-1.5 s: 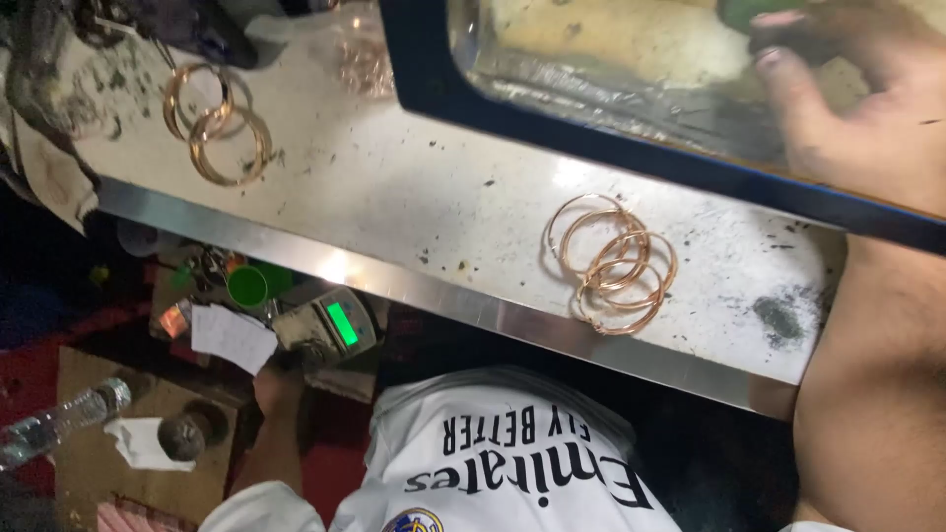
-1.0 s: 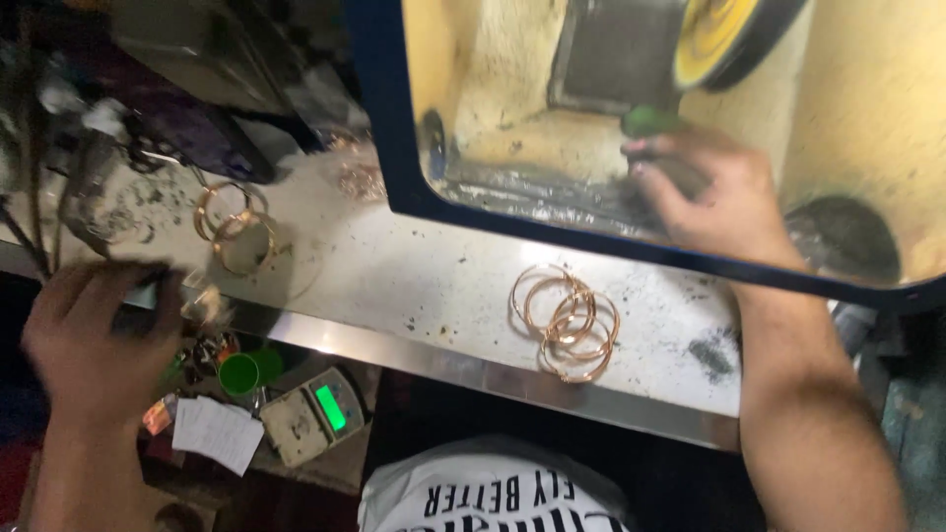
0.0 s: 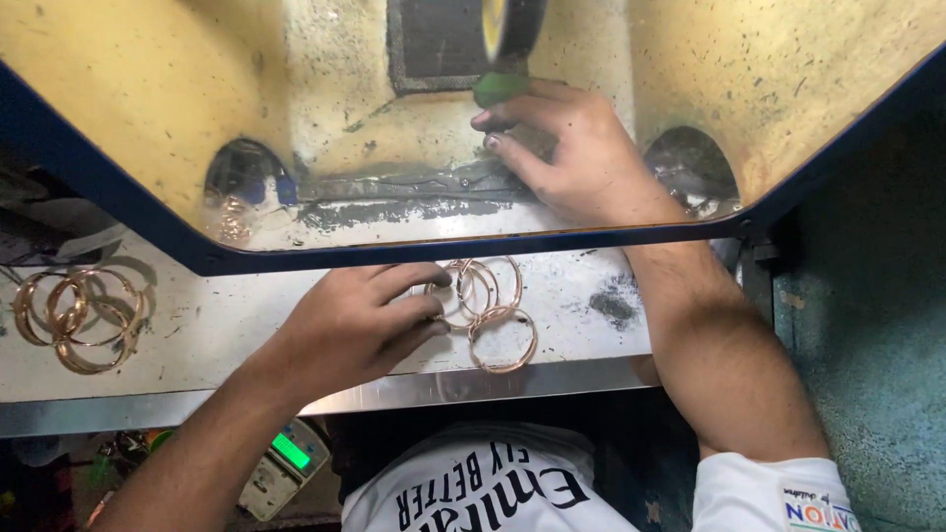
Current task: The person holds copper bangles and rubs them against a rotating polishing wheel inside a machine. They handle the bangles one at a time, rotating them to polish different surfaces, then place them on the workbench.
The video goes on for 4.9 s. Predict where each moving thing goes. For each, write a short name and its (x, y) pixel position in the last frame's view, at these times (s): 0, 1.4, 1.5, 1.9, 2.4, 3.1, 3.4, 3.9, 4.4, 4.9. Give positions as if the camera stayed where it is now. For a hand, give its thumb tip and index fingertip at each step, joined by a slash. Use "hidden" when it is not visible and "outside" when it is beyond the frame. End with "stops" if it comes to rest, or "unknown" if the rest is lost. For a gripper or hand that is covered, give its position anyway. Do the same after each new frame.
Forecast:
wide copper bangle: (448, 296) (410, 281) (411, 280) (421, 275) (427, 282) (306, 396) (198, 504) (255, 488) stops
thin copper bangle: (489, 287) (452, 229) (453, 228) (460, 236) (430, 203) (402, 252) stops
bunch of thin copper bangles: (501, 337) (470, 281) stops
left hand: (441, 321)/(433, 307) (432, 304)/(414, 288) (432, 305)/(416, 288) (426, 312)/(420, 298) (423, 309)/(430, 296) (329, 403)/(314, 380) (216, 500)/(205, 501) (273, 492)/(257, 498) outside/(246, 530) (248, 524)/(242, 523)
right hand: (487, 140)/(479, 125) (477, 256)/(478, 237) (473, 262)/(476, 255) (493, 250)/(475, 249) (448, 240)/(452, 235) (437, 254)/(411, 230) (452, 296)/(415, 245) (435, 257)/(420, 231) (438, 215)/(443, 188) (431, 220)/(440, 194)

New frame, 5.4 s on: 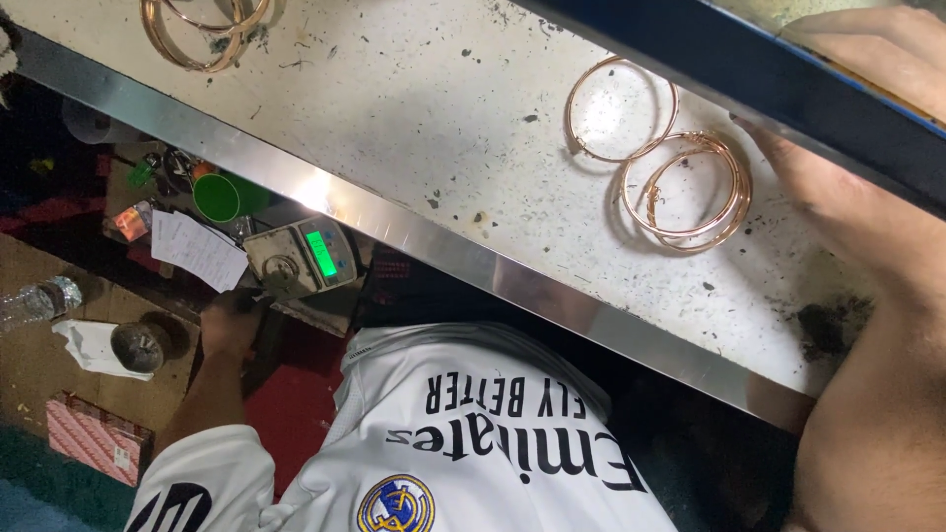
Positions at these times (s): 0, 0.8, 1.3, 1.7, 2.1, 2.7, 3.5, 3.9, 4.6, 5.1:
wide copper bangle: (279, 272) (280, 271) (268, 256) (400, 253) (591, 99) outside outside outside outside outside
left hand: (268, 297)/(264, 298) (305, 283)/(276, 264) (282, 281)/(278, 269) (391, 309)/(396, 293) (556, 138)/(607, 109) outside outside outside outside outside
right hand: (733, 84)/(774, 61) (756, 103)/(776, 51) (775, 123)/(750, 81) (706, 220)/(724, 191) (708, 221)/(712, 195) outside outside outside outside outside

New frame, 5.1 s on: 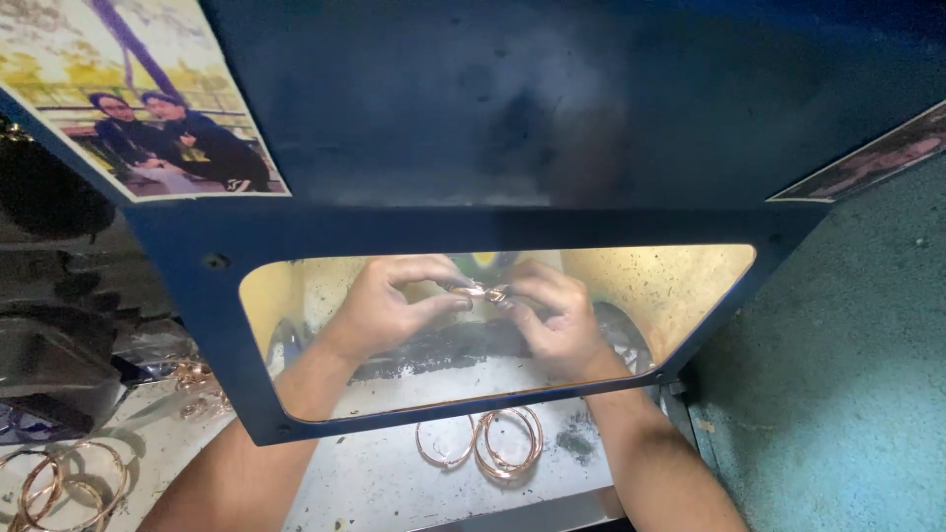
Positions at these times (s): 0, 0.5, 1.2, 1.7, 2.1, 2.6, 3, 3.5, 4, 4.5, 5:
wide copper bangle: (485, 294) (482, 289) (479, 275) (477, 276) (472, 282) (480, 277) (476, 270) (467, 273) (473, 283) (475, 274) (486, 279)
left hand: (472, 303)/(477, 290) (477, 297)/(481, 285) (467, 279)/(467, 257) (466, 264)/(474, 253) (467, 260)/(474, 253) (455, 273)/(470, 258) (456, 271)/(465, 256) (454, 260)/(464, 250) (456, 272)/(470, 266) (455, 261)/(466, 254) (465, 275)/(484, 267)
right hand: (504, 294)/(498, 293) (500, 284)/(490, 285) (497, 280)/(489, 268) (483, 270)/(474, 265) (480, 268)/(468, 268) (491, 281)/(482, 268) (496, 275)/(490, 266) (469, 274)/(467, 271) (485, 291)/(484, 282) (500, 267)/(500, 275) (508, 269)/(508, 271)

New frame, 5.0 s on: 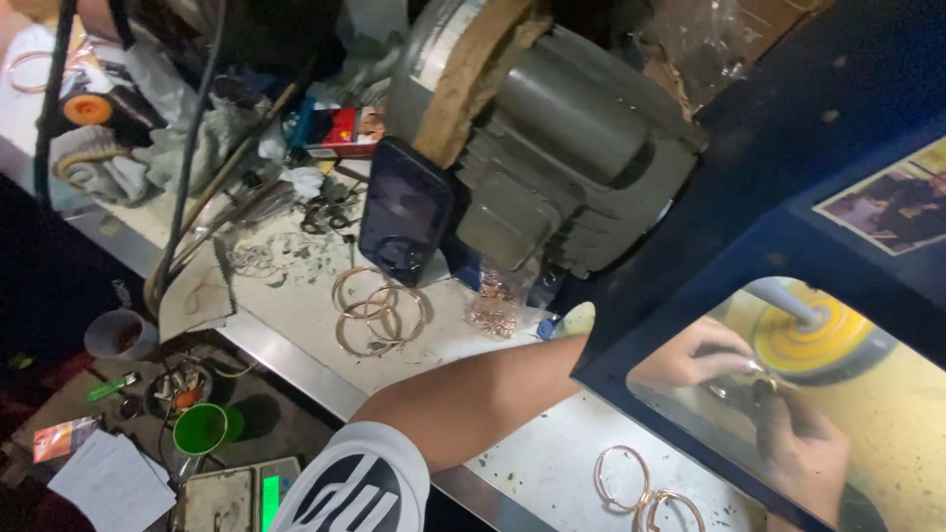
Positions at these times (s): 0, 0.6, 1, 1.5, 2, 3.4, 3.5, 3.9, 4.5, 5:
wide copper bangle: (743, 381) (751, 368) (749, 389) (753, 380) (745, 369) (765, 379) (772, 388) (744, 371) (763, 379) (744, 369)
left hand: (749, 366)/(755, 371) (748, 342)/(751, 353) (766, 365)/(771, 375) (759, 359)/(772, 368) (749, 349)/(761, 350) (765, 364)/(779, 374) (769, 369)/(783, 375) (758, 350)/(765, 351) (771, 355)/(790, 360) (751, 342)/(738, 317)
right hand: (767, 386)/(755, 387) (766, 359)/(741, 380) (764, 401)/(761, 393) (754, 390)/(761, 380) (756, 373)/(748, 365) (767, 383)/(767, 382) (772, 394)/(774, 391) (749, 378)/(744, 372) (748, 392)/(751, 380) (727, 395)/(740, 391)

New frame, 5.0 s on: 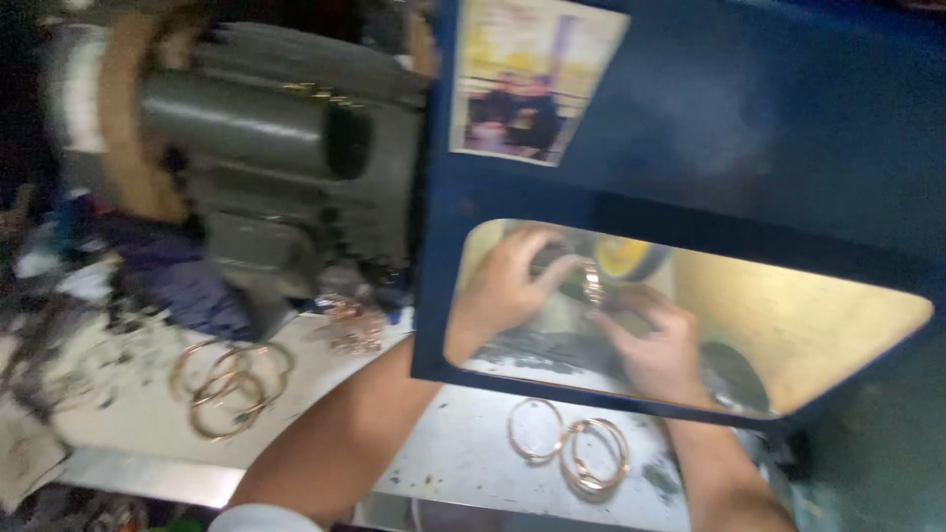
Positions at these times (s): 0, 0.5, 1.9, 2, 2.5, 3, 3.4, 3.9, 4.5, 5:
left hand: (579, 259)/(568, 237) (588, 290)/(594, 282) (602, 268)/(602, 267) (597, 275)/(599, 272) (593, 266)/(596, 266) (585, 270)/(596, 266) (597, 266)/(597, 266) (591, 261)/(600, 263) (586, 265)/(600, 258) (584, 261)/(589, 262)
right hand: (590, 312)/(599, 304) (611, 300)/(615, 301) (606, 280)/(598, 272) (608, 289)/(604, 274) (608, 290)/(606, 275) (607, 290)/(603, 278) (601, 291)/(590, 279) (600, 290)/(589, 278) (614, 293)/(606, 275) (600, 295)/(594, 298)

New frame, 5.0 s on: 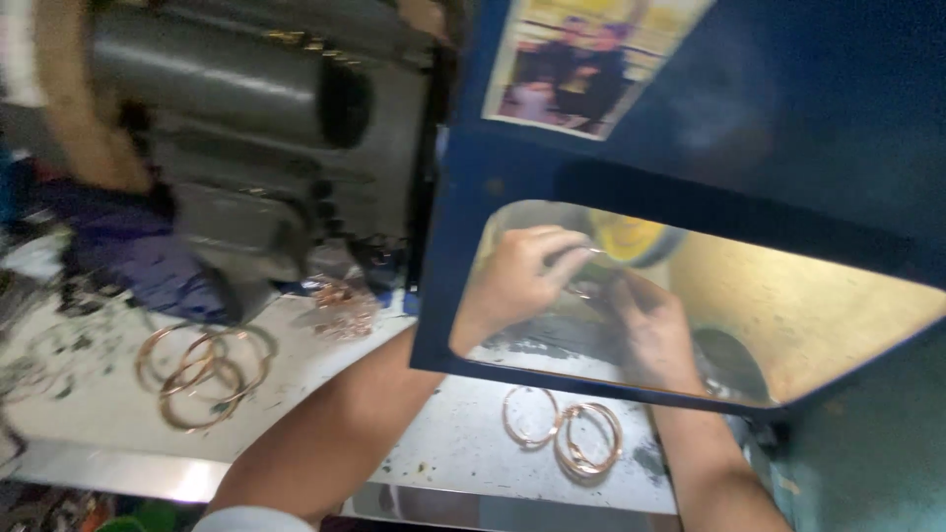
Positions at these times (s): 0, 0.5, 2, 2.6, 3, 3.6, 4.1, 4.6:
left hand: (590, 245)/(594, 245) (584, 241)/(596, 244) (598, 270)/(602, 261) (595, 247)/(605, 250) (599, 255)/(612, 257) (597, 249)/(608, 253) (588, 248)/(604, 249) (602, 281)/(616, 273)
right hand: (600, 279)/(591, 282) (594, 270)/(588, 277) (610, 281)/(607, 267) (608, 263)/(584, 263) (606, 270)/(586, 268) (612, 262)/(587, 270) (609, 267)/(587, 270) (620, 289)/(617, 283)

